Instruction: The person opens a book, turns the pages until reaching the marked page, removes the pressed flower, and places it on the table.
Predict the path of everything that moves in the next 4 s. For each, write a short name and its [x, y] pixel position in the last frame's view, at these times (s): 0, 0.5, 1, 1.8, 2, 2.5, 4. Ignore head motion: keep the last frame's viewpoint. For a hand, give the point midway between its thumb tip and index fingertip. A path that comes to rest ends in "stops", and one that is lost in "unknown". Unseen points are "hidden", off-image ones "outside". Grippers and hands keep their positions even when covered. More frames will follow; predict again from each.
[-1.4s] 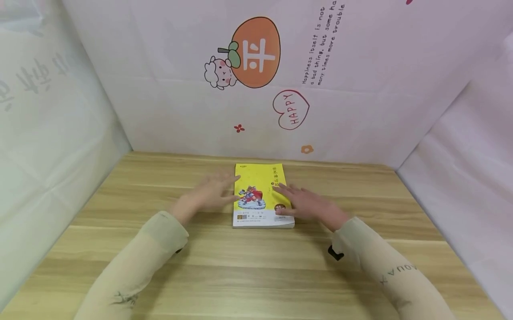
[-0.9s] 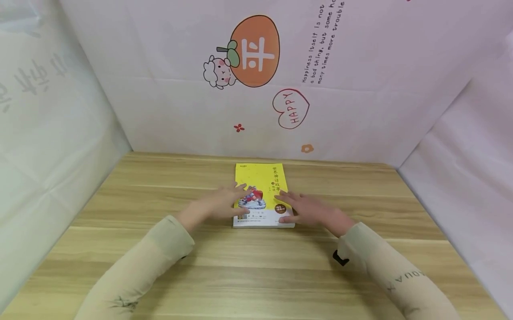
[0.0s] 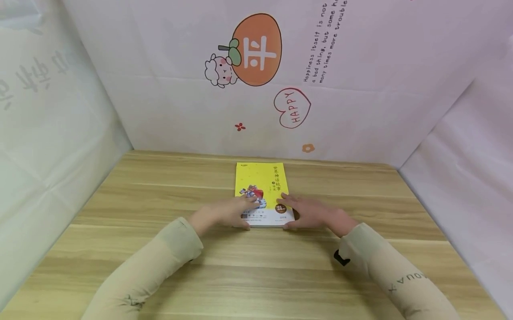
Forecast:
left hand: [261, 216] [262, 217] [262, 216] [261, 216] [261, 216] [271, 214] [271, 175]

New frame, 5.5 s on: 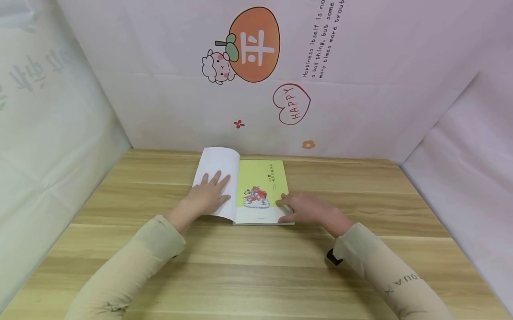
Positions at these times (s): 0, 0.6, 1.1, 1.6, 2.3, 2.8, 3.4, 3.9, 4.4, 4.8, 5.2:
yellow paperback book: [250, 191] [242, 191] stops
right hand: [283, 213] [285, 215] [287, 215] [290, 213] [288, 204] [282, 197] [275, 202] [265, 205] [259, 206] [256, 204] [253, 209]

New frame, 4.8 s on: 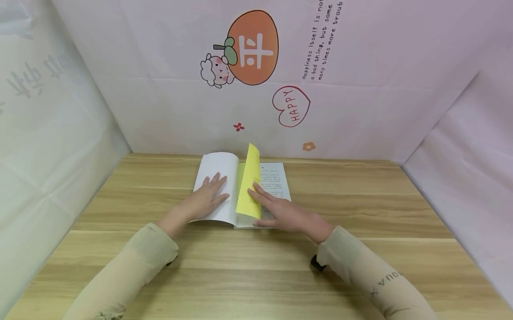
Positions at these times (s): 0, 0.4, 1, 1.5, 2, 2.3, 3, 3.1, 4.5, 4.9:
left hand: [232, 186] [227, 176] [234, 183] [235, 189] [232, 187] [229, 187] [228, 192] [228, 192] unknown
right hand: [257, 207] [254, 212] [249, 217] [243, 218] [244, 216] unknown

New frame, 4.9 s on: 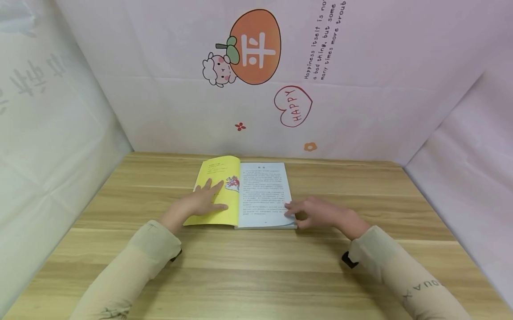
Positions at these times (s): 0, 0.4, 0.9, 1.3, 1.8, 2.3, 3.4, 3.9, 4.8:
right hand: [296, 220] [296, 218] [293, 210] [289, 200] [281, 193] [270, 194] [259, 206] [257, 206] [255, 209]

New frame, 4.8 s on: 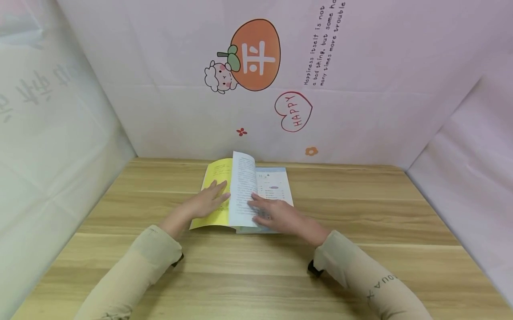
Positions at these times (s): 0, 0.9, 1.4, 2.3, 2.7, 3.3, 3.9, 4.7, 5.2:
right hand: [255, 212] [246, 217] [241, 219] [243, 221] [251, 220] [265, 221] [280, 225] [288, 225] [294, 228]

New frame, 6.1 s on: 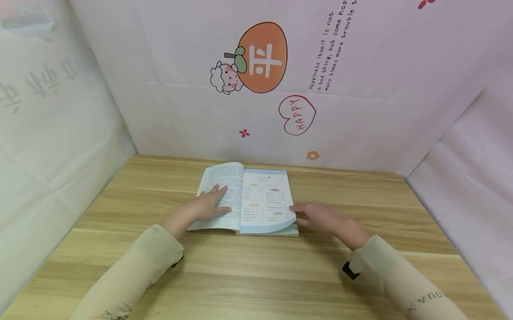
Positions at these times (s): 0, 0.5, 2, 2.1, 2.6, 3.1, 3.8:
right hand: [294, 216] [285, 212] [264, 214] [263, 215] [258, 218] [249, 222] [241, 225]

